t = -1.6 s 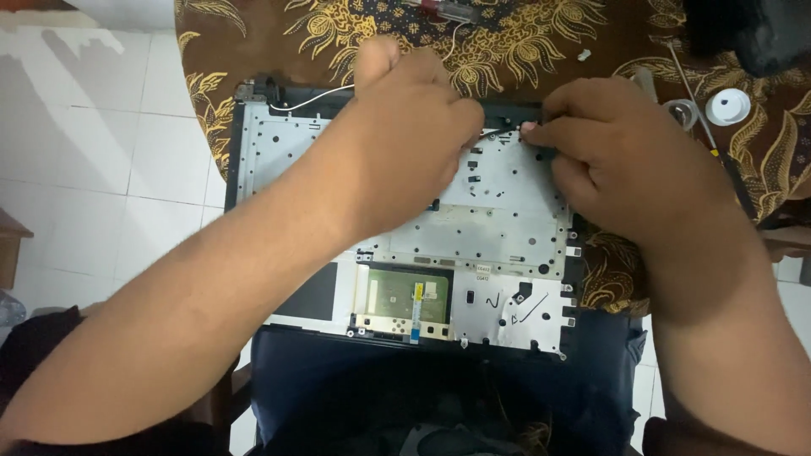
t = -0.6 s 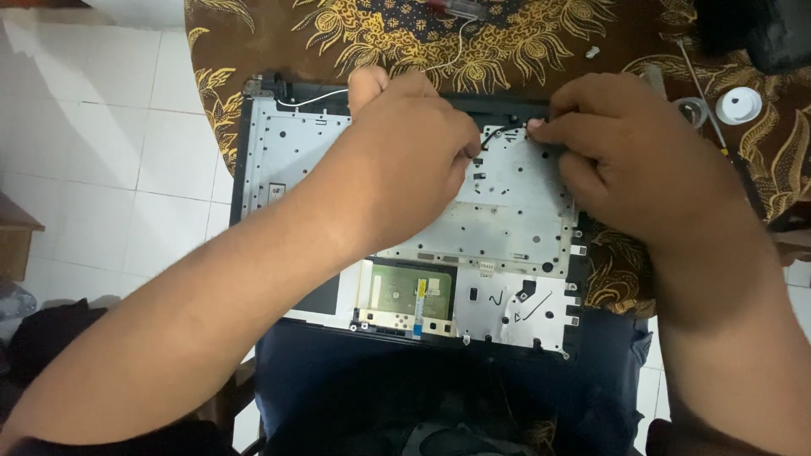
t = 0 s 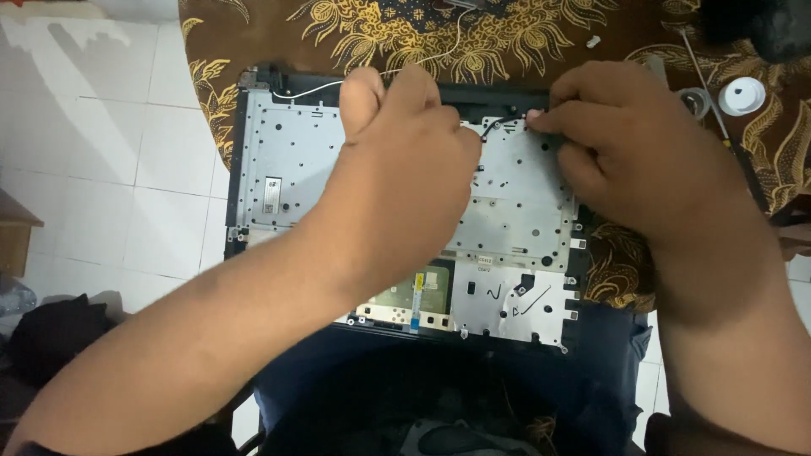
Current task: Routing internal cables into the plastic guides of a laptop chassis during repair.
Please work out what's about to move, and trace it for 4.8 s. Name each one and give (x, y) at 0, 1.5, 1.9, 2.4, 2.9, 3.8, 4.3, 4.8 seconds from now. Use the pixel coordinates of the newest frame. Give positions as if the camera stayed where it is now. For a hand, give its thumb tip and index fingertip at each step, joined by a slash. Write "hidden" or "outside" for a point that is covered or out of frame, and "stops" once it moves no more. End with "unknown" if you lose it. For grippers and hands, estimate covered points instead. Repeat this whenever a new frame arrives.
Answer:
black cable with connector: (484, 133) (490, 139) (488, 145) (490, 138) (492, 136) (489, 145) (480, 162) (470, 160)
left hand: (407, 155)/(407, 199) (408, 193)/(436, 225) (423, 218)/(459, 246) (418, 192)/(443, 208) (415, 192)/(452, 200) (407, 188)/(454, 215) (436, 221)/(465, 200) (464, 210)/(454, 209)
right hand: (564, 130)/(531, 116) (570, 134)/(535, 117) (568, 135)/(534, 119) (568, 136)/(533, 118) (568, 134)/(535, 115) (567, 131)/(536, 117) (505, 210)/(508, 190) (469, 208)/(487, 205)

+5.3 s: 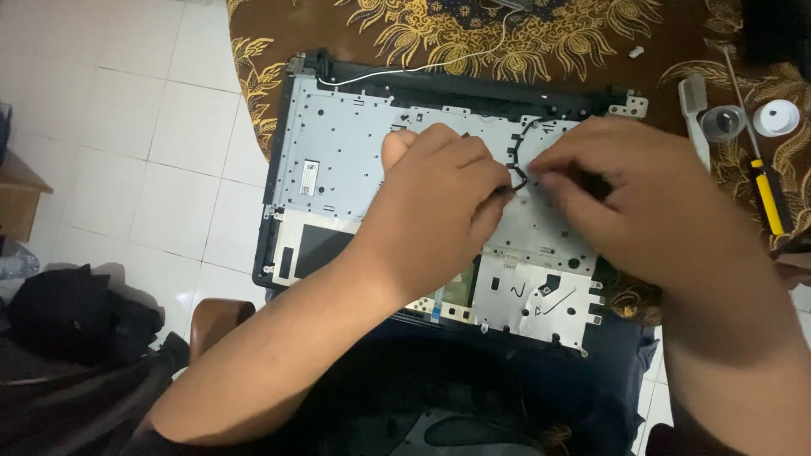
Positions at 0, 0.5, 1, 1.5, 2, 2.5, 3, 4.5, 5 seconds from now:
left hand: (505, 188)/(499, 205) (494, 168)/(492, 187) (507, 168)/(496, 182) (507, 176)/(508, 198) (476, 177)/(501, 195) (476, 185)/(499, 186) (403, 225)/(425, 207) (412, 300)/(415, 203) (282, 146)/(264, 112)
right hand: (549, 180)/(530, 177) (532, 189)/(525, 181) (532, 189)/(531, 184) (529, 185)/(527, 171) (544, 194)/(540, 208) (556, 251)/(531, 243) (521, 259)/(506, 188) (489, 300)/(501, 237) (602, 347)/(595, 336)

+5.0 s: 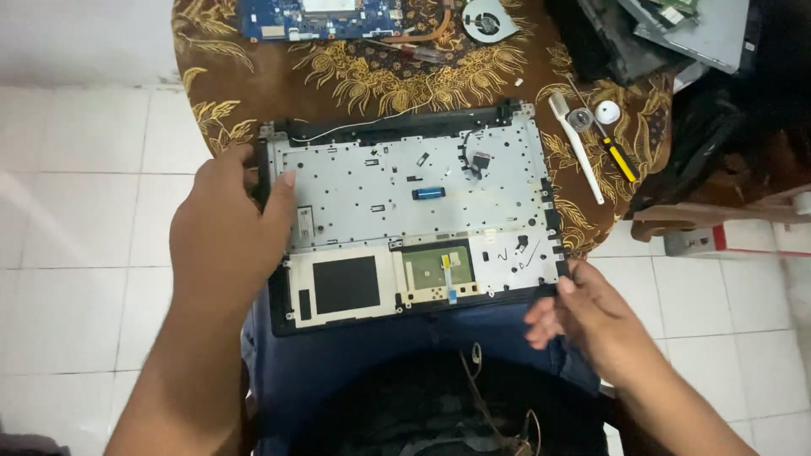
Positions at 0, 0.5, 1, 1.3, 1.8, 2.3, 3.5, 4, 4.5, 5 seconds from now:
laptop chassis with silver plate: (413, 213) (434, 213) (456, 184) (481, 173) (469, 156) (463, 159) (453, 164) stops
thin white antenna wire: (367, 122) (367, 122) (367, 122) (367, 122) (367, 122) (367, 122) (367, 122) (379, 145) (387, 155) (382, 160)
left hand: (286, 176)/(254, 155) (284, 192)/(283, 183) (331, 277)/(302, 218) (342, 269)/(375, 229) (421, 249)/(376, 246) (420, 249)/(367, 246) (400, 257)/(380, 258) (381, 260)/(385, 265) (348, 243)/(367, 252) (355, 251)/(376, 257)
right hand: (562, 283)/(554, 280) (595, 250)/(587, 222) (639, 155)/(592, 137) (573, 100)/(578, 69) (528, 59)/(553, 45) (508, 78)/(545, 59) (421, 236)/(421, 211) (398, 247)/(397, 251) stops

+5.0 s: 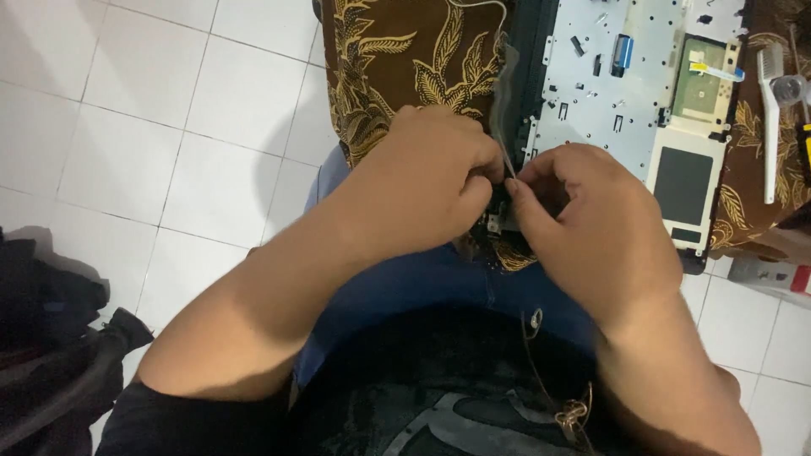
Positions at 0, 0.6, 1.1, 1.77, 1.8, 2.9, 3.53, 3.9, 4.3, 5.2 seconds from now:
thin white antenna wire: (503, 79) (495, 316) (451, 297) (494, 314) (495, 314) (561, 297) (546, 295) (542, 286) (562, 273) (567, 260)
thin black antenna wire: hidden hidden hidden (588, 110) (586, 103) (487, 145) (491, 150) stops
left hand: (477, 175)/(491, 189) (531, 153)/(473, 172) (510, 128)/(482, 146) (611, 146)/(576, 148) (605, 135)/(573, 141) (473, 172)/(423, 185) (485, 176)/(429, 188) (447, 195)/(449, 196) (503, 196)/(470, 231) (510, 229)/(513, 204)
right hand: (521, 187)/(523, 192) (529, 237)/(519, 228) (525, 247)/(520, 230) (533, 243)/(529, 229) (533, 244)/(528, 230) (527, 238)/(522, 215) (541, 255)/(515, 221) (518, 237)/(554, 260) (552, 225)/(525, 203) (529, 192)/(529, 196)

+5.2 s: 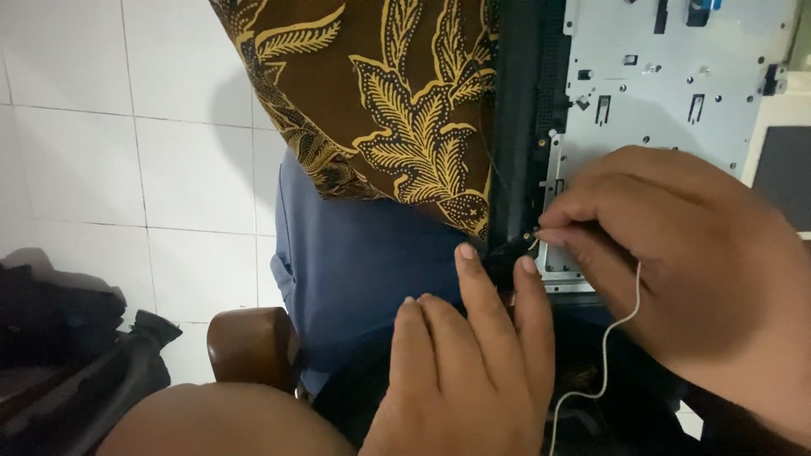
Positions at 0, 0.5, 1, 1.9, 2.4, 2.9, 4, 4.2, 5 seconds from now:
thin white antenna wire: (613, 326) (665, 304) (674, 296) (672, 299) (687, 299) (681, 294) (672, 296) (705, 287) (755, 276)
left hand: (527, 292)/(529, 261) (506, 300)/(538, 259) (548, 329)/(551, 268) (568, 313)/(542, 258) (561, 310)/(541, 251) (531, 283)/(530, 263) (542, 302)/(538, 251) (535, 304)/(541, 256) (523, 328)/(544, 258)
right hand: (552, 223)/(552, 222) (547, 238)/(555, 211) (561, 222)/(562, 227) (545, 237)/(550, 231) (552, 232)/(549, 238) (546, 235)/(548, 231) (547, 229)/(565, 236) (560, 224)/(558, 226) (588, 211)/(607, 231)

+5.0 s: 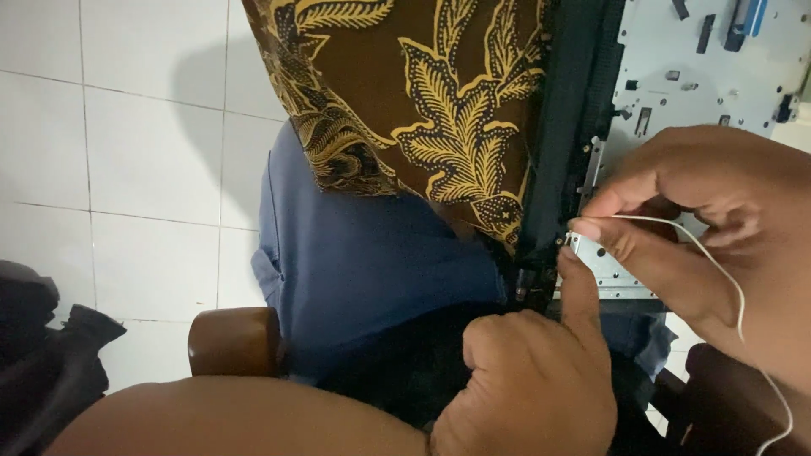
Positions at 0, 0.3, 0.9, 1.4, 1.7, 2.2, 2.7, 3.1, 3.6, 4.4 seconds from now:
thin white antenna wire: (738, 286) (766, 257) (742, 245) (759, 225) (750, 219) (743, 209) (724, 208) (741, 188) (731, 148) (736, 157)
left hand: (550, 331)/(570, 262) (540, 331)/(578, 263) (548, 317)/(571, 262) (542, 320)/(575, 264) (549, 315)/(573, 260) (580, 252)/(583, 236) (580, 254)/(583, 225) (579, 256)/(585, 222) (581, 241)/(581, 224) (605, 205)/(594, 222)
right hand: (586, 219)/(602, 240) (598, 208)/(612, 222) (584, 203)/(596, 206) (583, 206)/(592, 208) (581, 200)/(597, 203) (595, 187)/(593, 189) (594, 185)/(593, 183) (590, 164)/(617, 200) (588, 152)/(615, 158) (616, 152)/(605, 162)

